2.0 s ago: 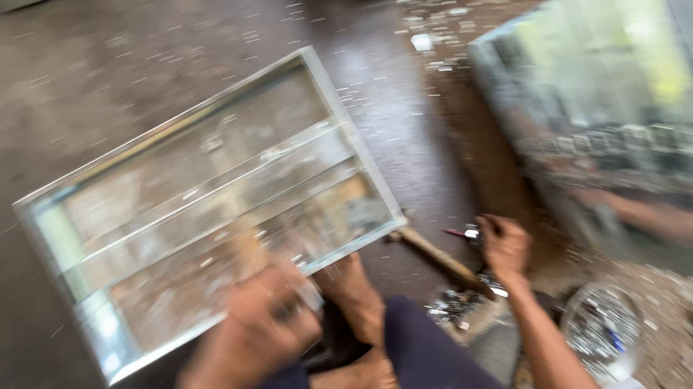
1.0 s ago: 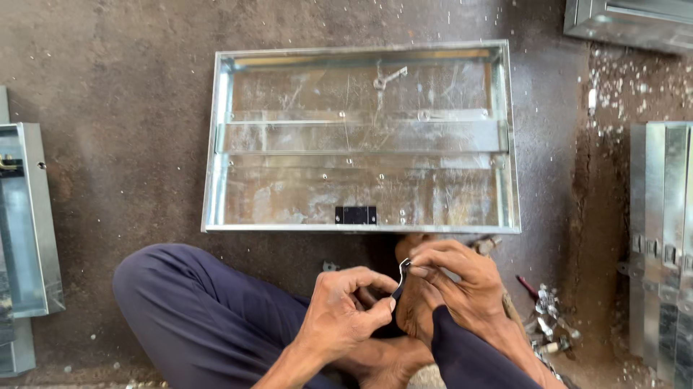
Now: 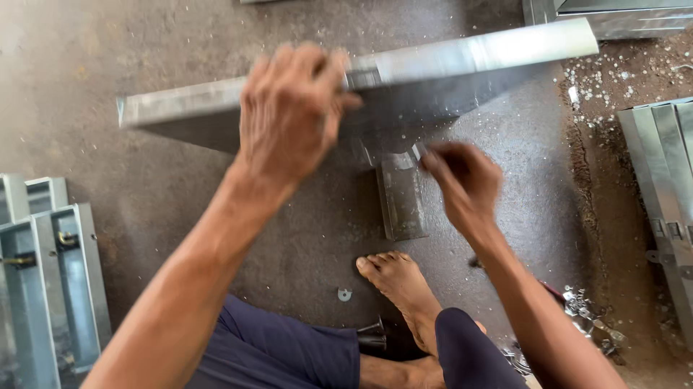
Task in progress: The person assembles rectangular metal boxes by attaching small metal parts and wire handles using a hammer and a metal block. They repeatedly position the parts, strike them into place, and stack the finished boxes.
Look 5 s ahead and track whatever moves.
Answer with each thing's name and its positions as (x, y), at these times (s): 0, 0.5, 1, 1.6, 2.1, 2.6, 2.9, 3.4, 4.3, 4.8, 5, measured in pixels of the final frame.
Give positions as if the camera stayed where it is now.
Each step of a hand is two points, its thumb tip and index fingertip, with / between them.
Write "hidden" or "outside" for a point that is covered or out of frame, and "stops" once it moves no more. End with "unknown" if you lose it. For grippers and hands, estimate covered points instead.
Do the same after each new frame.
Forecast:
metal tray with black lock: (363, 95) (362, 69) (360, 166) (380, 184) (362, 171) (363, 170) (363, 169) (373, 183) (388, 86) (400, 85) (404, 83)
hammer with wooden handle: (513, 283) (513, 283) (513, 283) (513, 283) (543, 330) (594, 247) (629, 335) (526, 322) stops
curved metal handle: (392, 162) (361, 102) hidden hidden hidden hidden hidden hidden (399, 111) (404, 111) (405, 113)
left hand: (357, 112)/(343, 69) (311, 60)/(330, 12) (368, 196)/(375, 177) (360, 275)/(413, 244) (363, 259)/(411, 227) (365, 260)/(410, 230) (367, 258)/(411, 228) (383, 242)/(430, 193) (369, 87)/(352, 72) (377, 93)/(358, 79) (378, 94)/(361, 80)
right hand: (427, 159)/(430, 150) (385, 79)/(390, 72) (478, 173)/(443, 168) (450, 266)/(453, 280) (558, 351)/(559, 343) (491, 306)/(475, 301) (547, 320)/(520, 305) (582, 361)/(588, 357) (380, 139)/(378, 132) (370, 135)/(370, 120) (370, 142)/(383, 121)

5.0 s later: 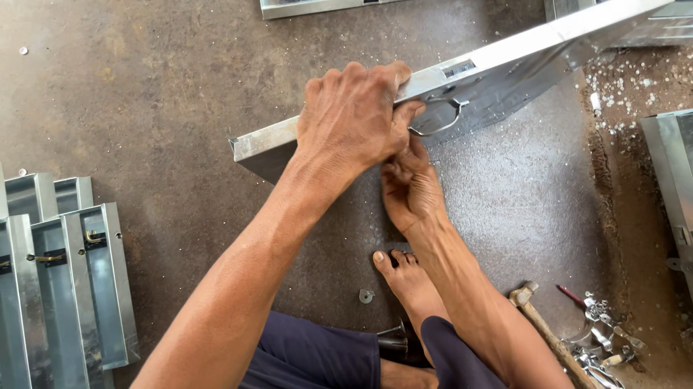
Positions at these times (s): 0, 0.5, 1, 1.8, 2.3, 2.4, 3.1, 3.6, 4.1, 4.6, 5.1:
metal tray with black lock: (439, 99) (451, 107) (445, 205) (465, 187) (466, 181) (466, 179) (472, 179) (470, 182) (420, 132) stops
hammer with wooden handle: (549, 337) (549, 337) (549, 337) (546, 334) (566, 357) (574, 353) (554, 327) (541, 311) (535, 346) stops
small metal latch plate: (366, 295) (366, 295) hidden hidden hidden hidden hidden hidden hidden (365, 278) (408, 275)
left hand: (417, 112)/(401, 98) (419, 125)/(409, 106) (438, 286)/(463, 247) (427, 265)/(462, 237) (430, 260)/(463, 230) (428, 256)/(461, 228) (426, 253)/(462, 230) (421, 254)/(453, 222) (383, 291)/(387, 269) (363, 280)/(369, 268) (403, 274)/(403, 262)
right hand: (400, 153)/(412, 132) (403, 158)/(413, 139) (485, 261)/(483, 258) (567, 360)/(590, 352) outside/(592, 376) outside/(586, 372) (536, 324)/(526, 309) (546, 356)/(543, 351) (603, 310)/(607, 306) (604, 308)/(608, 304) (609, 306)/(615, 306)

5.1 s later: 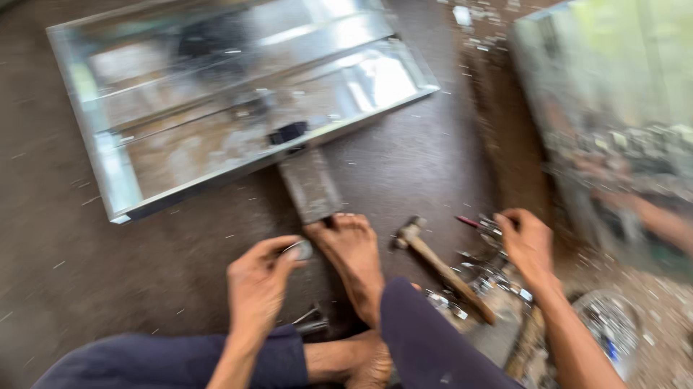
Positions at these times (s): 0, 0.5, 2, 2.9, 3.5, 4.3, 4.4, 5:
metal tray with black lock: (238, 86) (238, 86) (238, 86) (238, 86) (238, 86) (215, 150) stops
hammer with wooden handle: (444, 272) (444, 272) (444, 272) (444, 272) (444, 272) (444, 272) (444, 272) (456, 258)
small metal latch plate: (300, 251) (337, 243) (318, 249) (331, 214) (316, 205) hidden hidden hidden
left hand: (295, 251)/(294, 236) (330, 242)/(335, 232) (327, 251)/(320, 237) (328, 224)/(325, 209) (213, 206)/(224, 188) (245, 246)/(249, 236) (264, 239)/(264, 228) (272, 233)/(265, 221)
right hand: (498, 216)/(503, 213) (351, 241)/(351, 226) (357, 236)/(353, 231) (360, 207)/(362, 195) (426, 98)/(436, 89) (407, 173)/(404, 152) (404, 168)/(402, 149) (473, 281)/(480, 255)

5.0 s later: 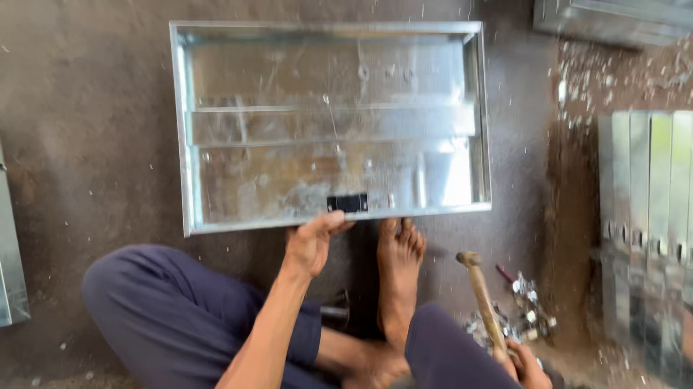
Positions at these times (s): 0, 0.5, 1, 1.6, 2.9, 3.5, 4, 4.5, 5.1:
metal tray with black lock: (331, 124) (334, 125) (333, 127) (335, 124) outside (511, 141) (429, 173) outside outside
hammer with wooden handle: (485, 308) (421, 240) (587, 350) (602, 372) (447, 282) stops
left hand: (335, 217)/(332, 204) (331, 216)/(329, 209) (330, 214)/(327, 205) (330, 214)/(331, 209) outside (460, 192)/(465, 179) (392, 223)/(394, 198) (664, 255)/(648, 257) (625, 326)/(643, 306)
right hand: (491, 338)/(506, 316) (435, 294)/(434, 276) (425, 277)/(430, 252) (423, 280)/(434, 258) outside outside outside outside outside

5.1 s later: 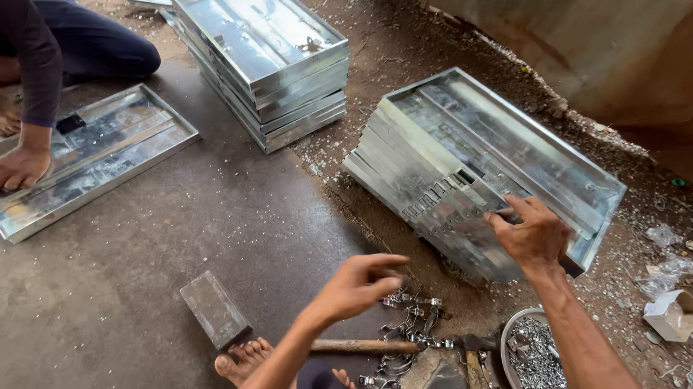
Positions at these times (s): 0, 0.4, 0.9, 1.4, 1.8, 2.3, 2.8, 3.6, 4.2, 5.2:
metal tray with black lock: (504, 168) (503, 157) (472, 137) (444, 119) (444, 119) (444, 119) (444, 119) (444, 119) (444, 119) hidden
metal tray with silver lock: (260, 32) (260, 32) (233, 42) (201, 42) (199, 100) (205, 220) (173, 293) (155, 284) (140, 291) (140, 291)
small metal latch plate: hidden hidden hidden hidden hidden (249, 187) (188, 231) (87, 304) outside hidden
left hand: (398, 283)/(405, 260) (184, 348)/(175, 338) (196, 344)/(189, 349) (195, 344)/(191, 347) (188, 338)/(183, 344) (171, 250)/(173, 265) (160, 348)/(157, 355) (100, 299)/(92, 300) outside (236, 372)/(230, 360)
right hand: (490, 215)/(505, 199) (451, 195)/(463, 161) (243, 73)/(250, 88) (239, 76)/(249, 90) (281, 152)/(282, 159) (295, 264)/(297, 269) (352, 307)/(351, 292) (301, 236)/(299, 228) (401, 300)/(405, 288) (267, 356)/(263, 346)

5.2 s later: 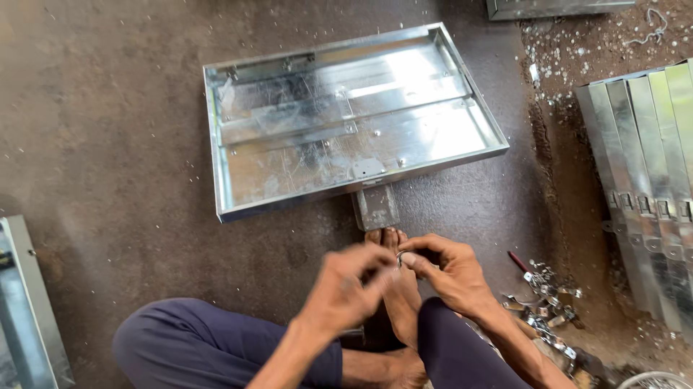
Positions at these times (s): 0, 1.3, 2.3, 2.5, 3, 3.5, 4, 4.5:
metal tray with silver lock: (349, 119) (340, 64) (333, 175) (326, 152) (324, 152) (323, 158) (441, 121) (324, 75)
hammer with wooden handle: (483, 296) (483, 296) (483, 296) (476, 296) (567, 250) (423, 224) (498, 308) (498, 308)
curved metal handle: (398, 261) (333, 92) hidden hidden hidden hidden hidden (345, 102)
left hand: (396, 269)/(395, 254) (288, 61)/(277, 19) (339, 255)/(385, 224) (338, 233)/(380, 206) (330, 240)/(380, 209) (326, 251)/(375, 214) (330, 185)/(380, 126) (296, 75)/(288, 54)
right hand: (408, 258)/(405, 245) (368, 74)/(391, 59) (473, 287)/(487, 264) (496, 318)/(507, 297) (459, 270)/(454, 269) (441, 275)/(449, 285) (557, 277)/(561, 268) (426, 202)/(423, 194)

